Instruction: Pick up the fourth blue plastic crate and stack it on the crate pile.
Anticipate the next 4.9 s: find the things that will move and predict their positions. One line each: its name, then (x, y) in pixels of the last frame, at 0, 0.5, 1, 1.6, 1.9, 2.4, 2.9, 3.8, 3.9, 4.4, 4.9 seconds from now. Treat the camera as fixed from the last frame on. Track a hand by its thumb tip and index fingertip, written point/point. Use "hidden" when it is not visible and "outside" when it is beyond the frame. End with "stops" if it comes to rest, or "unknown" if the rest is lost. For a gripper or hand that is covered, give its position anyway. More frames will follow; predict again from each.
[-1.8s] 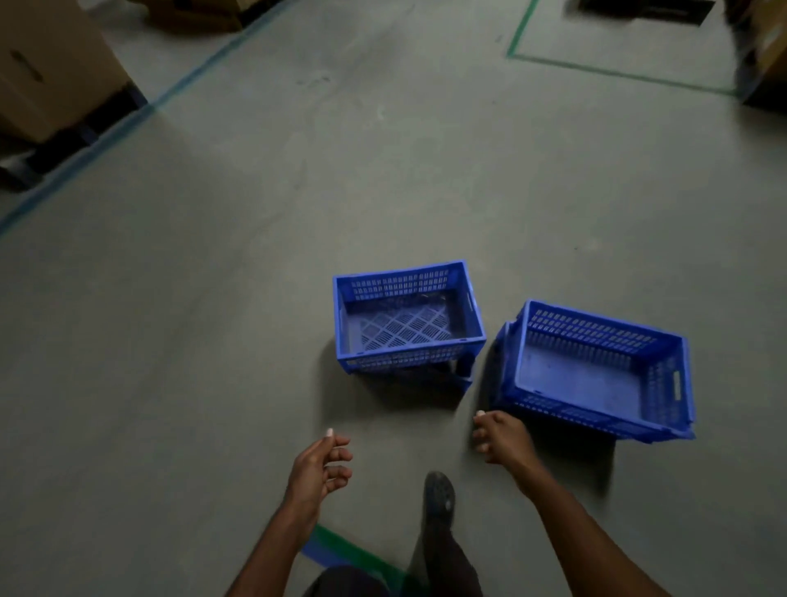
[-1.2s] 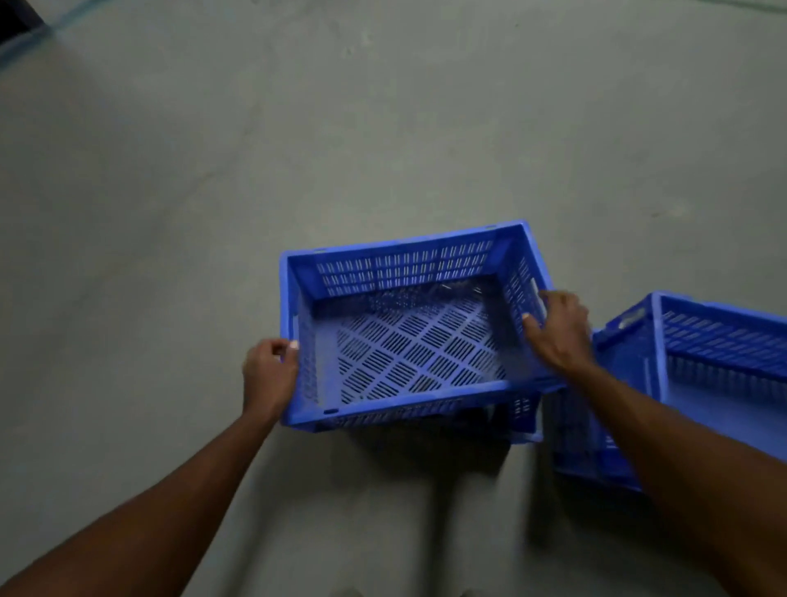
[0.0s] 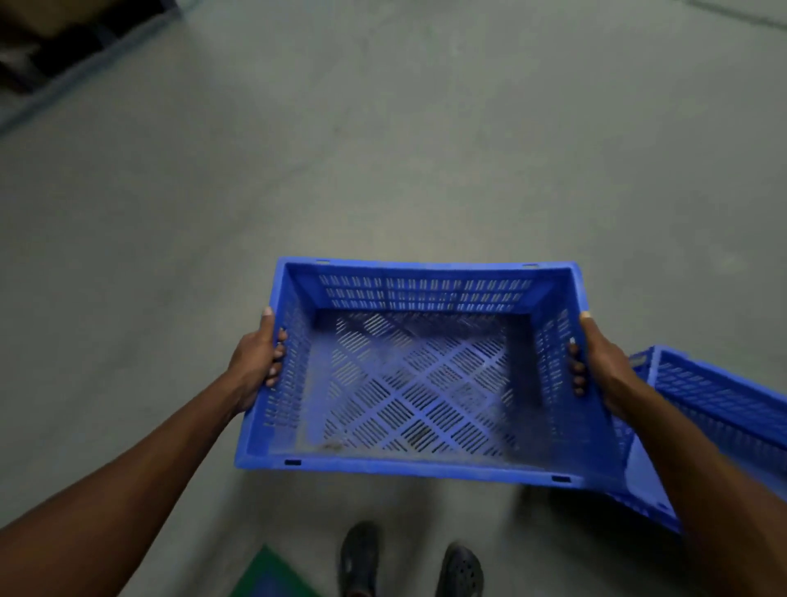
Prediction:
blue plastic crate with lattice bottom: (425, 373) outside hidden hidden hidden hidden hidden hidden hidden hidden hidden
left hand: (269, 304)/(283, 339) outside unknown
right hand: (581, 311)/(575, 352) (660, 334)/(671, 447) unknown

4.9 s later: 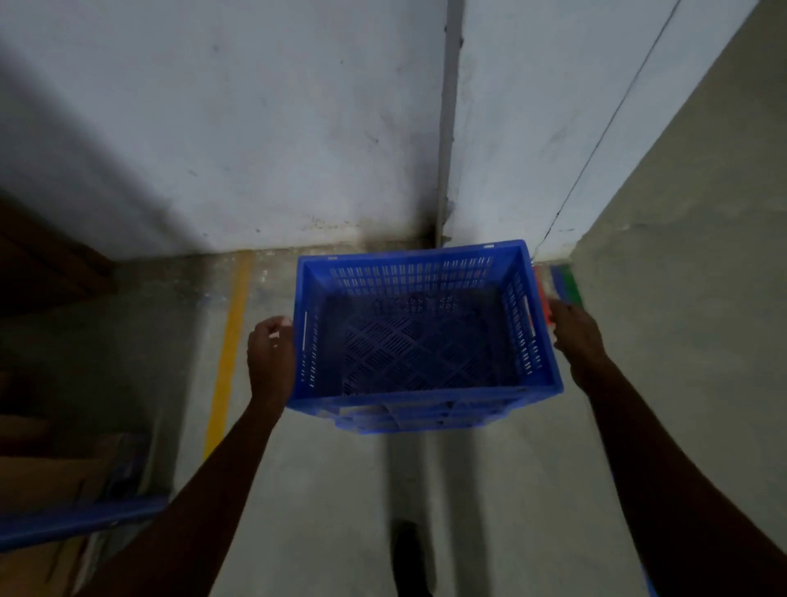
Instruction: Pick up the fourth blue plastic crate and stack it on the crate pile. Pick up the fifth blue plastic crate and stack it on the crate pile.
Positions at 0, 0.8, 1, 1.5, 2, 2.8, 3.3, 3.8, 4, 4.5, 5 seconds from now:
left hand: (285, 321)/(289, 322) outside outside unknown

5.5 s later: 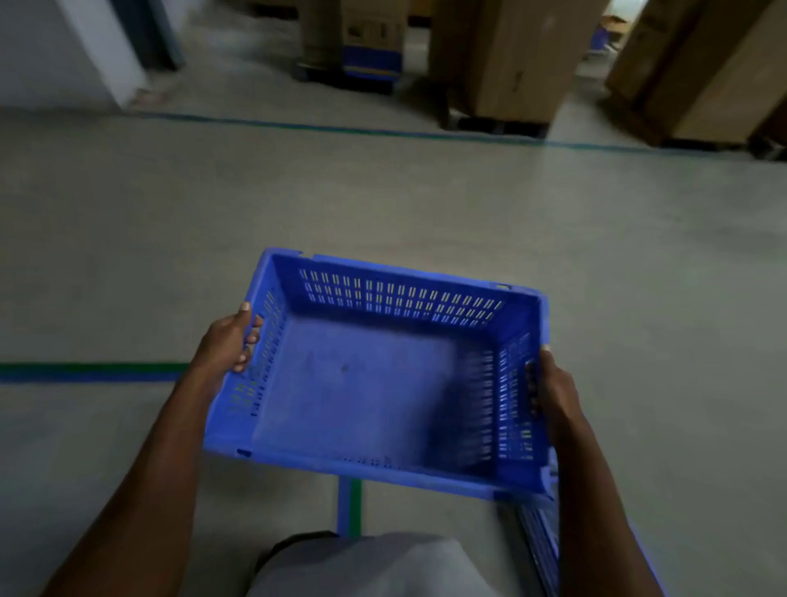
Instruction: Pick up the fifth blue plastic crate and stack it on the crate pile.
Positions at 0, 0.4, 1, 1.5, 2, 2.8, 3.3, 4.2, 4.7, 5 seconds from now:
blue plastic crate with solid bottom: (387, 375) (106, 417) outside outside outside outside outside outside outside outside
left hand: (247, 302)/(262, 323) outside outside unknown
right hand: (543, 346)/(525, 375) (227, 303)/(230, 338) outside outside outside outside outside outside outside outside

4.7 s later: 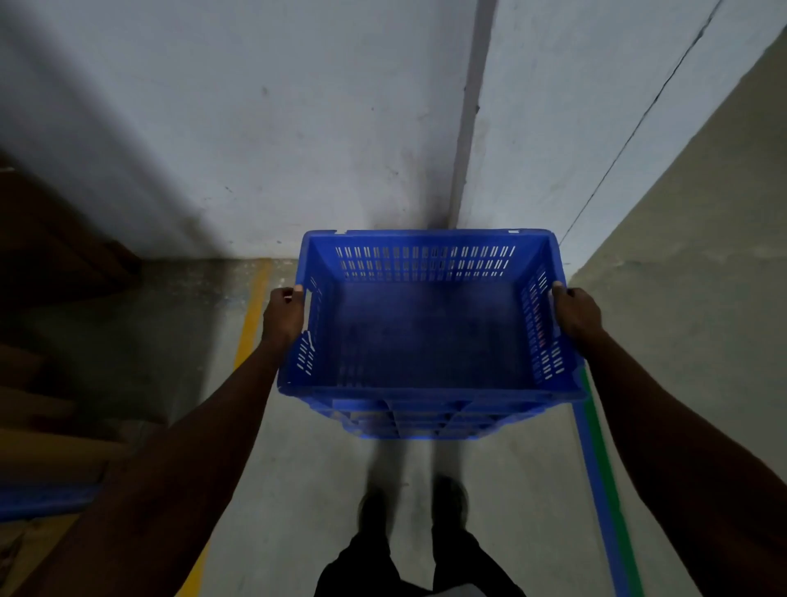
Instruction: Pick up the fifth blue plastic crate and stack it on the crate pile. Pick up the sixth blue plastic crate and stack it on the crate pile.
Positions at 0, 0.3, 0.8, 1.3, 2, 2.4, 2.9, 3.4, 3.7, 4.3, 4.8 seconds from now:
blue plastic crate with solid bottom: (430, 320) (429, 336) stops
left hand: (300, 285)/(297, 295) (290, 305)/(288, 303) (456, 420)/(466, 432) outside unknown
right hand: (558, 283)/(557, 301) (559, 317)/(576, 315) outside/(705, 596) outside unknown

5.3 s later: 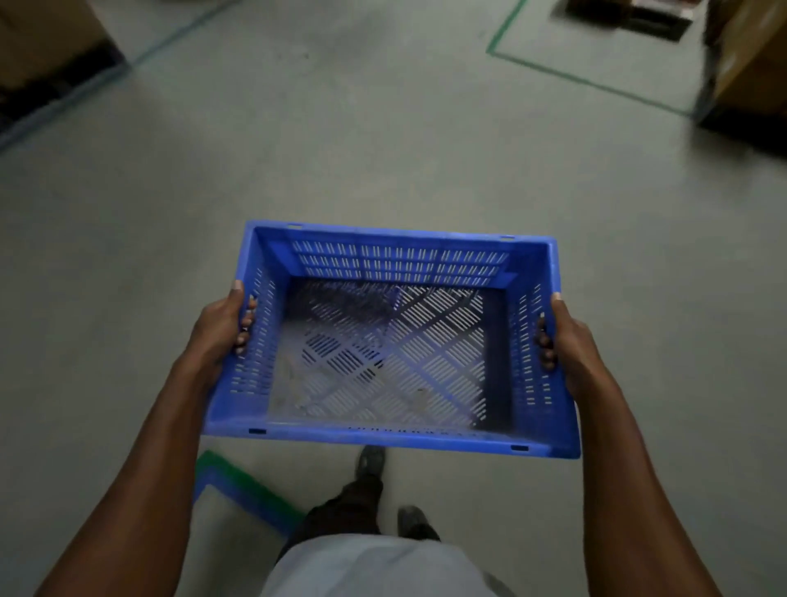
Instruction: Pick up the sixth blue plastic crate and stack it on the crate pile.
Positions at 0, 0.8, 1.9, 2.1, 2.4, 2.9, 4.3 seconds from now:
blue plastic crate with dusty lattice bottom: (396, 341) outside hidden hidden hidden hidden hidden
left hand: (240, 279)/(256, 305) outside unknown
right hand: (556, 292)/(540, 324) outside unknown

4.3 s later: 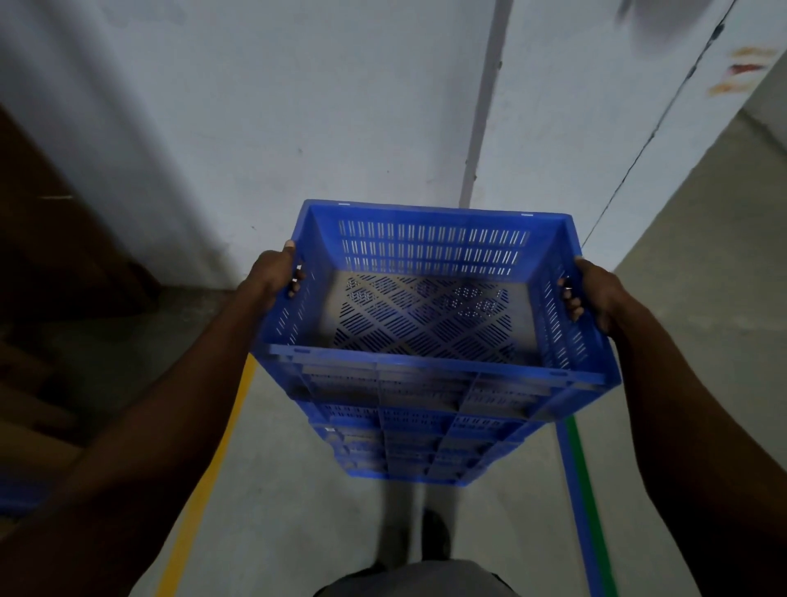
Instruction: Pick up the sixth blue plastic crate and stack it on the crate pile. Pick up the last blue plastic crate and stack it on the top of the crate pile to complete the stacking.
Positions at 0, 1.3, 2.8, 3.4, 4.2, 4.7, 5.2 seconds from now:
blue plastic crate with dusty lattice bottom: (435, 308) (530, 459) hidden hidden hidden hidden hidden
left hand: (288, 241)/(301, 269) outside unknown
right hand: (578, 257)/(563, 286) outside unknown

